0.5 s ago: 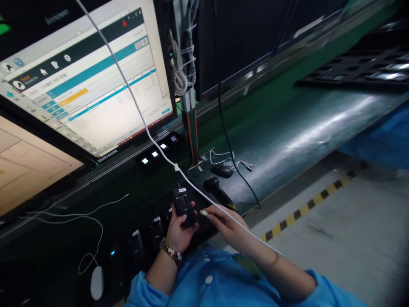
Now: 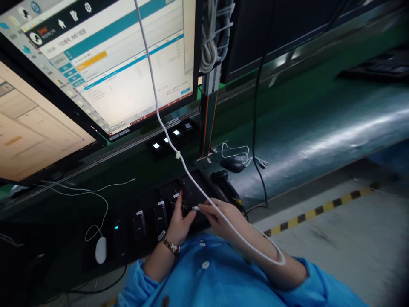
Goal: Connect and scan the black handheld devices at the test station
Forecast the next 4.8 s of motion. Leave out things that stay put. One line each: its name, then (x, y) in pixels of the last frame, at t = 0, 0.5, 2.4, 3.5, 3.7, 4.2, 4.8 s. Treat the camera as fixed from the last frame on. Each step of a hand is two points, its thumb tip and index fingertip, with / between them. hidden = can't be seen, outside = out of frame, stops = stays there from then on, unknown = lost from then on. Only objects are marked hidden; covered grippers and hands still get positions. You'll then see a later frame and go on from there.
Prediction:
black handheld device: (190, 198) (193, 203) hidden (186, 184) stops
black handheld device: (139, 225) (139, 225) (139, 225) (139, 225) (139, 225) (136, 232) (129, 231)
thick white cable with tag: (178, 155) (175, 157) hidden (182, 139) stops
thin white cable: (97, 190) (97, 190) (84, 190) (103, 195) (101, 198) (96, 210) (112, 187)
black barcode scanner with blue light: (119, 236) (119, 236) (110, 255) (110, 242) stops
left hand: (196, 209)/(182, 190) (203, 213)/(187, 190) (117, 250)/(119, 258) unknown
right hand: (205, 209)/(197, 210) (205, 214)/(203, 219) (115, 195)/(116, 196) (137, 226)/(145, 222) (136, 227)/(145, 224) (131, 243)/(140, 242) (138, 206)/(141, 207)

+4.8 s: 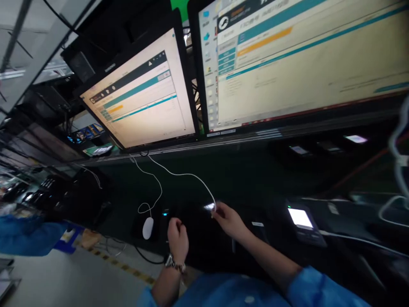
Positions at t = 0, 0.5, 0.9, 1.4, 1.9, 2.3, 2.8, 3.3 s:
black handheld device: (190, 225) (207, 209) (191, 215) (192, 230) (192, 225) (191, 222) (192, 220) (189, 204)
left hand: (189, 220)/(187, 217) (207, 216)/(202, 208) (183, 207)/(184, 206) (182, 215)/(194, 220) (182, 213)/(188, 215) (182, 209)/(185, 209) (182, 208)/(181, 206) (185, 194)/(185, 193)
right hand: (209, 208)/(211, 210) (218, 196)/(218, 198) (214, 204)/(217, 206) (199, 231)/(201, 231) (203, 229)/(203, 228) (203, 223)/(207, 225) (204, 223)/(204, 229) (207, 223)/(206, 230)

